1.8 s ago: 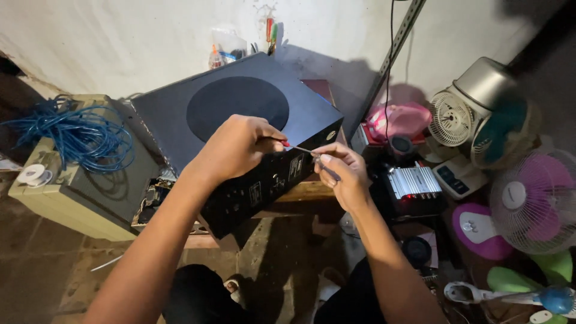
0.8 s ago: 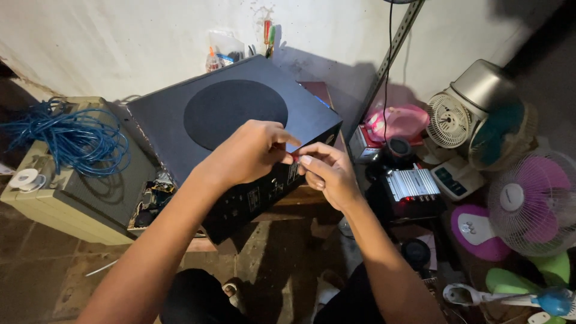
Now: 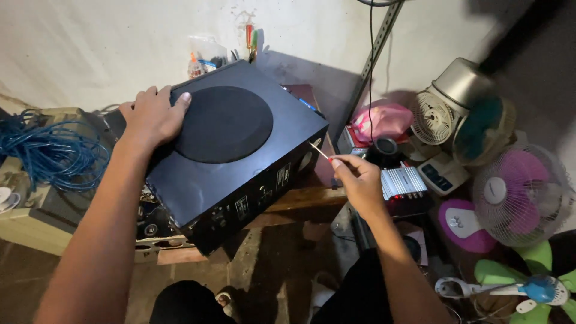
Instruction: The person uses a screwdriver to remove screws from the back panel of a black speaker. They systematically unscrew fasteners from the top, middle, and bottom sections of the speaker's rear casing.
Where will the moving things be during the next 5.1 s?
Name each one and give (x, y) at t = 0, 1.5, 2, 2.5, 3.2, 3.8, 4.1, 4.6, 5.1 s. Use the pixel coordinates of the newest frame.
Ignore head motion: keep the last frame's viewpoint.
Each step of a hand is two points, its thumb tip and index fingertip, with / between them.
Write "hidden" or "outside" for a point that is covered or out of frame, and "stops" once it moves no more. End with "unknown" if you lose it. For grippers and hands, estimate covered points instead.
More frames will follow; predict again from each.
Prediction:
left hand: (188, 93)/(170, 91) (300, 147)/(298, 120) stops
right hand: (334, 164)/(329, 159) (330, 168)/(327, 161) (323, 160)/(317, 159) (329, 168)/(328, 166) (324, 163)/(318, 150) (325, 161)/(322, 153) (328, 160)/(323, 148) (327, 164)/(323, 153) (327, 164)/(326, 155)

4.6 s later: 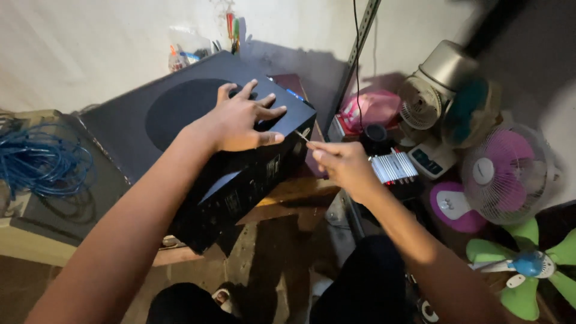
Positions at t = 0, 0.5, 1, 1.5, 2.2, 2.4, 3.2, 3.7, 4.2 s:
red-handled screwdriver: (311, 144) (316, 147) (314, 144) (315, 147) (316, 146) (318, 148) (324, 151) (319, 148) (323, 152)
right hand: (315, 153)/(311, 143) (315, 154)/(314, 145) (319, 153)/(314, 145) (318, 156)/(316, 149) (317, 144)/(321, 165) (316, 154)/(320, 147) (316, 154)/(331, 155) (314, 154)/(330, 154) (325, 143)/(325, 161)

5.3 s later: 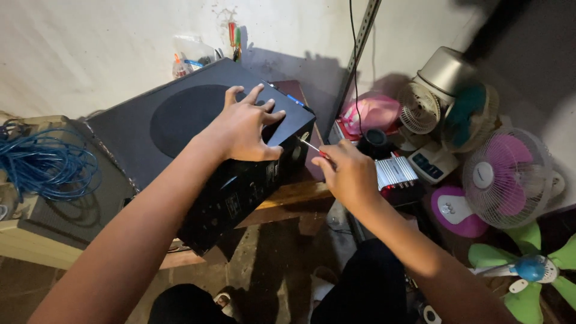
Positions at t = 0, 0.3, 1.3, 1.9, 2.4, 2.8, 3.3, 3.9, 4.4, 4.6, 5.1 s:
red-handled screwdriver: (320, 153) (318, 149) (315, 137) (312, 141) (304, 145) (316, 136) (306, 142) (315, 136) (314, 139) (314, 145) (342, 139)
black speaker box: (206, 146) (206, 147) (206, 147) (208, 145) (208, 144) (209, 141) (209, 142) (211, 141) (208, 142) (207, 145) (218, 136)
left hand: (278, 152)/(283, 117) (279, 152)/(283, 117) (259, 173)/(267, 135) (259, 175)/(267, 138) (259, 173)/(266, 139) (259, 172)/(268, 138) (258, 172)/(271, 135) (258, 172)/(271, 133) (259, 172)/(272, 134) (258, 173)/(271, 133) (229, 163)/(237, 130)
right hand: (315, 159)/(320, 152) (319, 154)/(321, 149) (300, 134)/(294, 142) (293, 143)/(301, 141) (299, 139)/(300, 141) (299, 139)/(298, 142) (305, 136)/(310, 145) (300, 138)/(300, 145) (300, 137)/(304, 139) (304, 139)/(304, 138) (330, 138)/(331, 136)

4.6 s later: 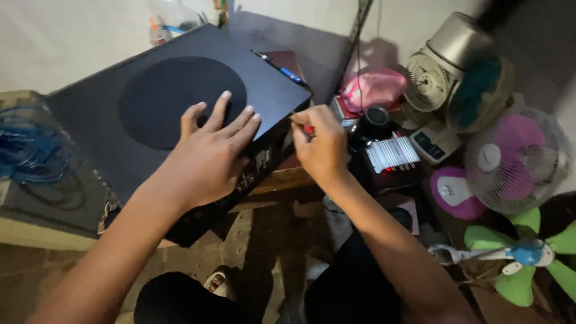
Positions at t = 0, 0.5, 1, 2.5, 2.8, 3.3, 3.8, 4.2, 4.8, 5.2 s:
red-handled screwdriver: (308, 130) (340, 119) (314, 98) (325, 122) (330, 170) (331, 167) (267, 223) (224, 245) stops
black speaker box: (183, 131) (190, 123) (198, 119) (186, 136) (184, 133) (181, 140) (196, 138) (204, 136) (204, 132) (195, 132)
left hand: (244, 162)/(258, 116) (205, 154)/(213, 115) (198, 142)/(199, 102) (167, 127)/(161, 102) (165, 125)/(160, 99) (152, 124)/(147, 96) (104, 96)/(83, 77) (110, 93)/(82, 72) (106, 89)/(78, 69) (102, 97)/(85, 84)
right hand: (297, 123)/(296, 122) (327, 118)/(328, 116) (303, 98)/(304, 99) (314, 126)/(313, 125) (320, 172)/(326, 170) (318, 169)/(321, 160) (267, 236)/(261, 223) (223, 253)/(221, 250) (224, 253)/(223, 258) (225, 253)/(219, 252)

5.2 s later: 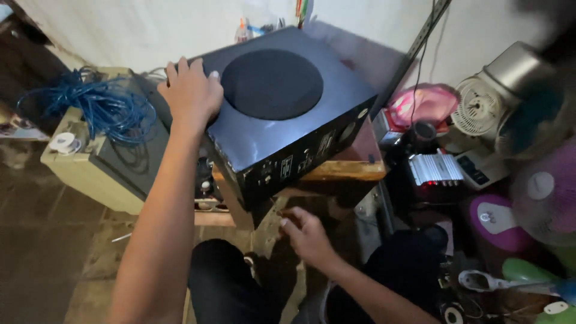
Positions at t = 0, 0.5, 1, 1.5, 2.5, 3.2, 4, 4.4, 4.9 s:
left hand: (212, 72)/(198, 60) (250, 142)/(258, 133) (256, 162)/(262, 151) (254, 161)/(262, 150) (252, 164)/(262, 153) stops

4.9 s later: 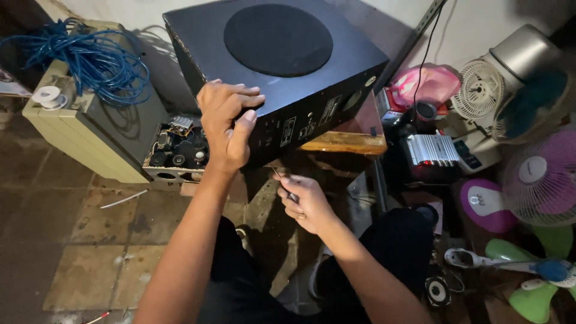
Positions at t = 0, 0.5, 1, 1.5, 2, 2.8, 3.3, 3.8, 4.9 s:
red-handled screwdriver: (284, 184) (283, 183) (286, 184) (282, 173) (280, 175) (279, 172) (286, 184) (280, 180) (287, 184)
left hand: (254, 111)/(266, 101) (254, 110)/(267, 100) (254, 108)/(268, 99) (256, 110)/(267, 98) (258, 110)/(269, 100) (255, 112)/(266, 102) (262, 186)/(263, 188) (272, 160)/(279, 167) (270, 162)/(278, 161)
right hand: (281, 178)/(271, 176) (283, 178)/(274, 179) (283, 179)/(273, 181) (282, 183)/(282, 176) (281, 187)/(276, 179) (279, 186)/(280, 176) (287, 181)/(284, 185) (278, 179)/(280, 196) (282, 185)/(293, 196)

